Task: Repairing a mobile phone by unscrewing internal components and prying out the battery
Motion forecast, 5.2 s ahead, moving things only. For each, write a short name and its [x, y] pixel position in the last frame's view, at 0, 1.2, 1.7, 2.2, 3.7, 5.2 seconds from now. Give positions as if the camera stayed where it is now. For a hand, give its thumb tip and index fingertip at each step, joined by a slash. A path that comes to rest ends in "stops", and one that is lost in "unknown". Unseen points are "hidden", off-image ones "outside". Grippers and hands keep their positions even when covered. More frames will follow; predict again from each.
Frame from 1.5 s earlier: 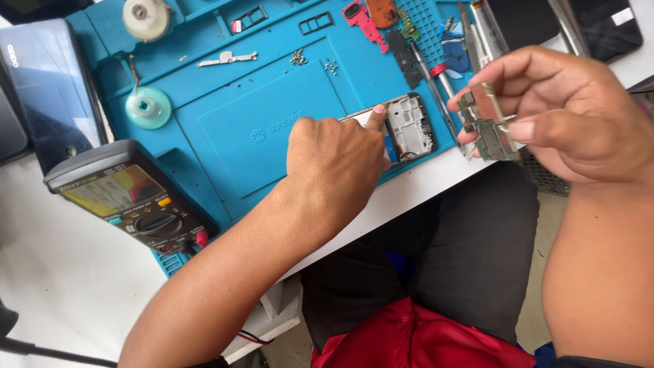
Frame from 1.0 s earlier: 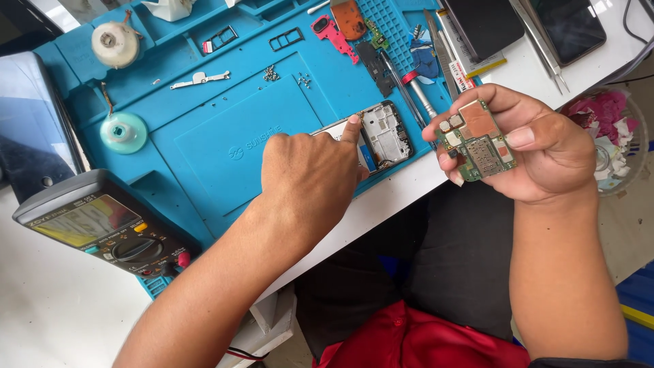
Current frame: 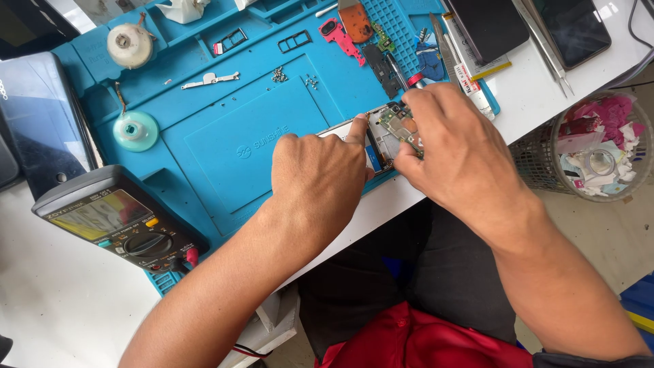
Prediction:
opened phone chassis: [366, 146] [362, 158] [386, 154] [417, 150] [424, 178] [422, 184]
green phone motherboard: [402, 126] [403, 135] [429, 123] [450, 110] [445, 138] [448, 143]
white and blue phone battery: [345, 136] [353, 165] [373, 167] [398, 171] [411, 198] [407, 202]
left hand: [370, 170]/[361, 114] [366, 158]/[343, 126] [392, 150]/[374, 116] [415, 145]/[418, 135] [435, 158]/[432, 159] [435, 162]/[425, 168]
right hand: [413, 145]/[406, 106] [417, 141]/[423, 108] [441, 127]/[457, 91] [471, 110]/[480, 85] [460, 151]/[469, 118] [466, 156]/[476, 140]

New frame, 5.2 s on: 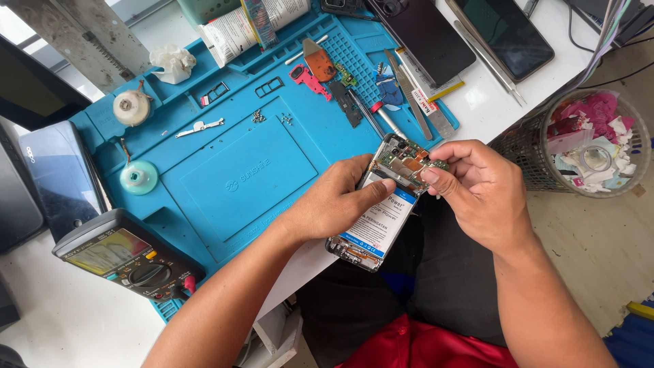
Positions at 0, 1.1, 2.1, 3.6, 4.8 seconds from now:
opened phone chassis: [381, 203] [381, 204] [383, 203] [378, 230] [378, 230]
green phone motherboard: [408, 164] [427, 151] [347, 37] [341, 36] [341, 36]
white and blue phone battery: [376, 220] [377, 219] [374, 220] [364, 242] [365, 242]
dark metal tweezers: [367, 113] [367, 113] [367, 113] [364, 120] [596, 36]
left hand: [394, 182]/[390, 188] [398, 187]/[399, 182] [398, 207]/[393, 191] [390, 245]/[392, 228] [394, 243]/[392, 228]
right hand: [425, 174]/[433, 158] [449, 169]/[445, 154] [367, 46]/[361, 5] [378, 147]/[398, 157] [605, 27]/[607, 7]

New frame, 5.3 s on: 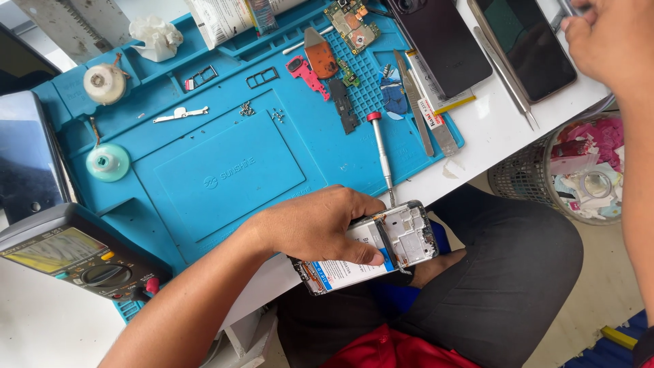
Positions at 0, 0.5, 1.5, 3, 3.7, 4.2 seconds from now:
opened phone chassis: [366, 247] [364, 247] [371, 231] [342, 165] [334, 179] [338, 170]
white and blue phone battery: [349, 259] [349, 260] [355, 246] [343, 185] [332, 196] [336, 178]
dark metal tweezers: [568, 10] [548, 23] stops
left hand: [380, 264]/[382, 248] [380, 263]/[381, 248] [384, 242]/[393, 223] [327, 143]/[374, 142] [306, 130]/[369, 159] [311, 126]/[361, 154]
right hand: [566, 17]/[584, 23] [628, 1]/[614, 23] [607, 37]/[592, 31] [374, 209]/[378, 207] [338, 219]/[346, 216] [338, 216]/[344, 219]

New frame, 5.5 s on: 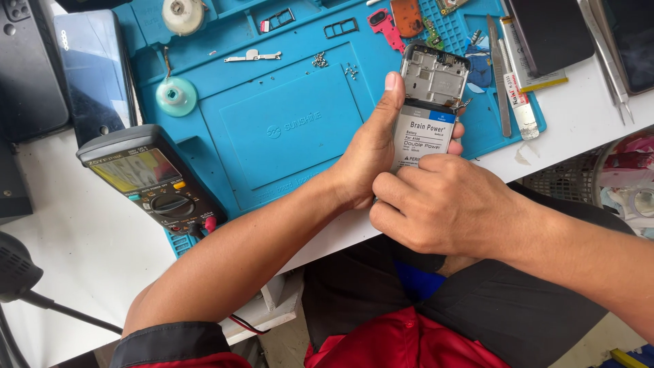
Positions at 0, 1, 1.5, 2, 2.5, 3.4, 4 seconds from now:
opened phone chassis: [427, 125] [403, 121] [403, 122] [399, 124] [402, 123] [417, 122] [423, 127]
white and blue phone battery: [423, 145] [408, 142] [406, 142] [405, 142] [406, 142] [422, 145] [426, 152]
flat metal opening tool with red and white label: [515, 89] [515, 91] [517, 89] [521, 99] [534, 123] [558, 191] [515, 199]
left hand: [391, 71]/[456, 108] [368, 71]/[450, 93] [377, 75]/[446, 96] [376, 76]/[440, 90] [376, 75]/[441, 88] [401, 86]/[454, 86] [415, 98]/[459, 94]
right hand: [392, 188]/[404, 211] [533, 121]/[543, 108] [527, 119]/[544, 119] [534, 134]/[551, 133] [545, 168]/[564, 163] [498, 171]/[515, 163] [470, 166]/[484, 159]

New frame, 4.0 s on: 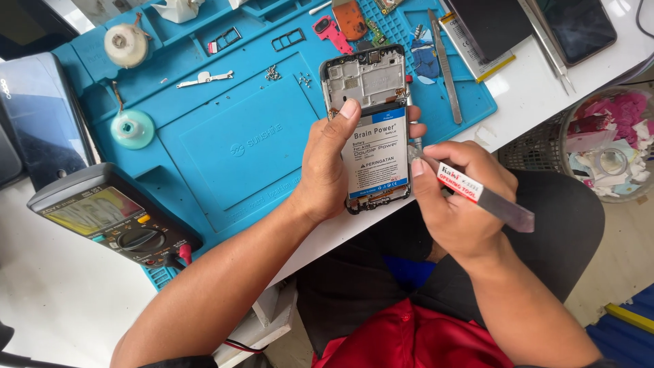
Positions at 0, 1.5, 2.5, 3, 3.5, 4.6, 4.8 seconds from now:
opened phone chassis: [369, 130] [386, 141] [389, 148] [392, 152] [392, 155] [389, 145] [392, 145]
white and blue phone battery: [376, 152] [386, 169] [389, 173] [391, 177] [391, 180] [395, 188] [395, 193]
flat metal opening tool with red and white label: [465, 185] [481, 160] [490, 176] [493, 186] [491, 185] [459, 196] [448, 210]
left hand: [353, 104]/[399, 93] [404, 139]/[416, 119] [398, 140]/[424, 120] [401, 141]/[430, 121] [401, 142]/[428, 125] [345, 108]/[426, 115] [351, 110]/[424, 117]
right hand: [420, 160]/[432, 151] [433, 172]/[444, 161] [438, 181]/[421, 169] [439, 186]/[424, 173] [432, 184]/[414, 170] [422, 200]/[413, 193] [420, 213]/[430, 208]

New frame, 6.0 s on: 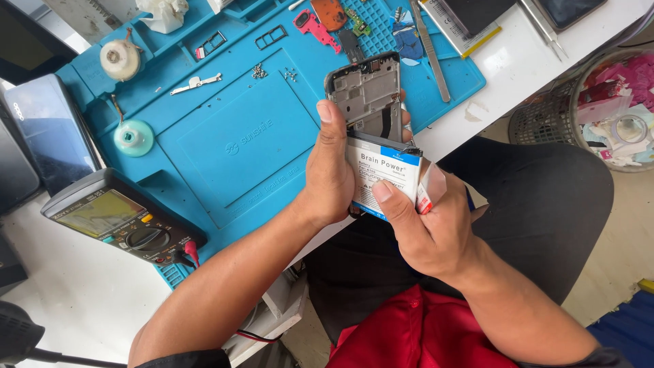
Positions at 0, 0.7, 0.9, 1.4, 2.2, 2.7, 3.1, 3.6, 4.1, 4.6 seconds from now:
opened phone chassis: [370, 131] [370, 126] [346, 113] [375, 133] [359, 127] [334, 116] [344, 119] [346, 118] [350, 122] [357, 123]
white and blue phone battery: [383, 179] [392, 180] [422, 176] [467, 174] [524, 143] [496, 125] [466, 101] [452, 100] stops
flat metal opening tool with red and white label: [428, 194] [436, 207] [469, 213] [513, 155] [495, 149] [547, 132] [539, 119] [516, 113] [517, 119] [513, 100]
left hand: [323, 106]/[396, 96] [324, 109]/[400, 108] [293, 96]/[383, 80] [388, 137]/[412, 106] [371, 120]/[394, 94] [338, 100]/[363, 79] [345, 102]/[369, 84] [347, 102]/[364, 81] [349, 107]/[371, 89] [341, 112]/[355, 91]
right hand: [382, 188]/[381, 164] [390, 194]/[392, 174] [415, 193]/[419, 181] [481, 167]/[428, 139] [533, 146]/[490, 134] [500, 160]/[490, 120] [476, 128]/[496, 90] [472, 123]/[482, 92] [471, 124]/[484, 90] [516, 129]/[521, 75]

